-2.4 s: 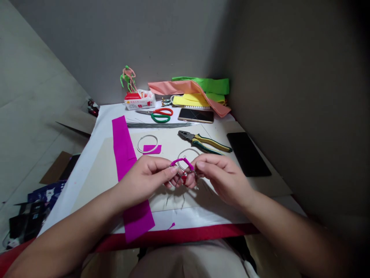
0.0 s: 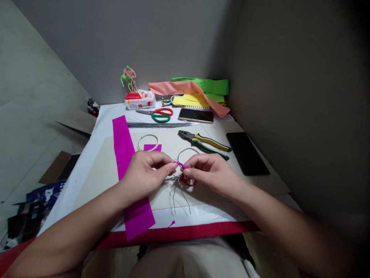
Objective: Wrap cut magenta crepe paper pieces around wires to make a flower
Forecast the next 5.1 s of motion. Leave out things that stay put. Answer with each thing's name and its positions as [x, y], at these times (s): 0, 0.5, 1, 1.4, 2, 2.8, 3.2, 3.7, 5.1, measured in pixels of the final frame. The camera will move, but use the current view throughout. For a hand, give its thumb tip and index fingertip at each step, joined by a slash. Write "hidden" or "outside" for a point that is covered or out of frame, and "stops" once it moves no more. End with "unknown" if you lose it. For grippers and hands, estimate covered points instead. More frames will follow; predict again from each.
wire figure partly wrapped in magenta paper: [177, 179] [176, 169] [177, 175] [179, 176] [182, 183] [180, 173] [180, 175] [180, 175] [182, 172]
left hand: [178, 165]/[177, 169] [183, 164]/[183, 171] [186, 170]/[185, 183] [186, 171]/[186, 184] [190, 176]/[190, 190] [185, 168]/[188, 179] [187, 172]/[188, 183] [188, 172]/[189, 183] [187, 169]/[189, 179]
right hand: [183, 173]/[183, 174] [188, 161]/[187, 163] [189, 165]/[190, 170] [192, 166]/[192, 171] [199, 173]/[195, 176] [194, 159]/[189, 161] [191, 162]/[190, 166] [193, 162]/[190, 165] [191, 163]/[192, 168]

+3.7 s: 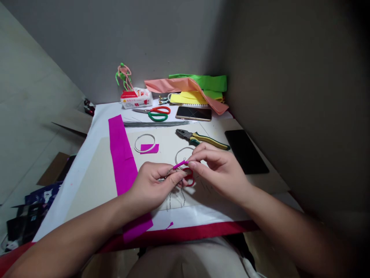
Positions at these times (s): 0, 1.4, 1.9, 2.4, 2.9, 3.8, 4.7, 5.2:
wire figure partly wrapped in magenta paper: [177, 177] [180, 173] [171, 164] [156, 149] [160, 153] [176, 186] [179, 191] [178, 182]
small red-handled scissors: [185, 179] [185, 179] [185, 179] [180, 173] [186, 172] hidden [187, 173] [187, 173]
left hand: [185, 173]/[187, 184] [184, 169]/[186, 180] [176, 160]/[179, 166] [158, 139]/[162, 144] [164, 142]/[166, 149] [177, 171]/[182, 169] [176, 180]/[181, 185] [175, 168]/[180, 170]
right hand: [190, 163]/[187, 166] [188, 164]/[189, 168] [192, 153]/[186, 155] [181, 169]/[182, 170] [187, 155]/[186, 157] [180, 173]/[179, 173] [182, 175]/[180, 178] [182, 166]/[180, 167]

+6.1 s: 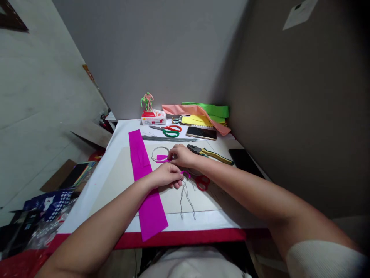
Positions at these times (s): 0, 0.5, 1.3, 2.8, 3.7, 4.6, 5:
small magenta crepe paper piece: [164, 158] [170, 155] [200, 165] [192, 174] [191, 171] [192, 175] [192, 168]
left hand: [187, 177]/[183, 181] [187, 177]/[184, 180] [190, 178]/[188, 178] [190, 175]/[189, 177] [193, 177]/[192, 179] [193, 176]/[192, 181] [189, 171]/[188, 176]
right hand: [171, 162]/[170, 160] [177, 153]/[179, 152] [197, 161]/[198, 163] [197, 173]/[190, 173] [194, 169]/[193, 168] [193, 171]/[190, 169] [194, 170]/[194, 169]

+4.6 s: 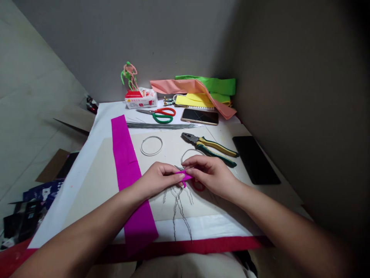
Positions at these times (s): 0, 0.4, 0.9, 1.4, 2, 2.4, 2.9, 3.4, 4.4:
wire figure partly wrapped in magenta paper: [177, 196] [176, 192] [180, 192] [180, 191] [181, 197] [179, 197] [179, 191] [183, 194] [185, 195]
small magenta crepe paper piece: [185, 176] [186, 167] [185, 171] [186, 170] [181, 180] [184, 176] [183, 170] [184, 170] [191, 160]
left hand: [187, 177]/[187, 181] [182, 170]/[181, 175] [186, 179]/[184, 174] [185, 181]/[183, 174] [184, 176]/[185, 183] [186, 179]/[182, 184] [183, 173]/[182, 176] [183, 173]/[183, 176] [185, 180]/[187, 178]
right hand: [187, 170]/[183, 167] [188, 169]/[188, 167] [188, 163]/[191, 166] [189, 161]/[192, 159] [185, 170]/[185, 168] [185, 170]/[184, 163] [186, 170]/[186, 148] [182, 172]/[182, 155] [192, 157]/[193, 160]

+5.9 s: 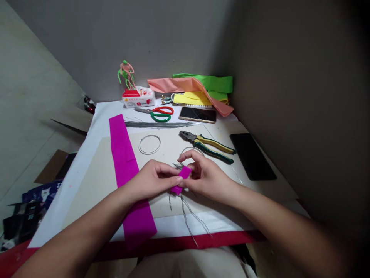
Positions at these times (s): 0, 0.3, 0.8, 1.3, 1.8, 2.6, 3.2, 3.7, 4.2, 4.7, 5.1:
small magenta crepe paper piece: [181, 180] [182, 175] [179, 173] [177, 171] [177, 174] [178, 176] [178, 178] [183, 169] [184, 171] [182, 166] [174, 152]
left hand: [183, 178]/[184, 181] [182, 174]/[180, 179] [177, 165]/[175, 171] [180, 168]/[183, 171] [181, 170]/[182, 174] [182, 174]/[181, 174] [183, 178]/[179, 185] [180, 169]/[177, 176] [182, 170]/[177, 178] [179, 171]/[174, 179] [172, 160]/[170, 165]
right hand: [180, 184]/[181, 164] [179, 173]/[186, 163] [175, 181]/[187, 173] [182, 174]/[182, 178] [181, 175]/[178, 177] [181, 173]/[184, 177] [180, 175]/[183, 173] [179, 174]/[185, 162] [179, 177]/[183, 161] [184, 169]/[191, 155] [193, 152]/[191, 151]

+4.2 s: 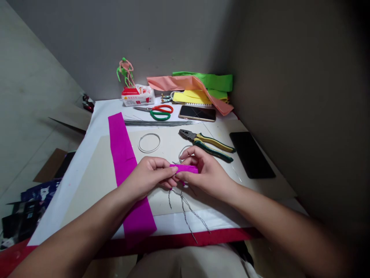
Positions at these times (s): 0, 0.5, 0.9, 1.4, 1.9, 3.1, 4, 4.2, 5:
wire figure partly wrapped in magenta paper: [182, 197] [182, 197] [182, 197] [182, 197] [180, 193] [181, 194] [183, 192] [183, 191] [180, 189]
small magenta crepe paper piece: [184, 169] [182, 164] [175, 150] [195, 148] [186, 160] [185, 169] [186, 163] stops
left hand: [182, 168]/[177, 176] [179, 169]/[174, 177] [172, 158]/[170, 163] [177, 173]/[170, 184] [172, 180]/[166, 190] [177, 183]/[181, 184] [182, 178]/[184, 177] [183, 178]/[185, 176] [182, 178]/[182, 175]
right hand: [179, 175]/[183, 160] [184, 167]/[191, 154] [193, 150]/[191, 149] [192, 150]/[188, 152] [183, 163]/[183, 166] [181, 178]/[187, 174] [182, 175]/[183, 164] [183, 174]/[183, 162] [183, 174]/[183, 160]

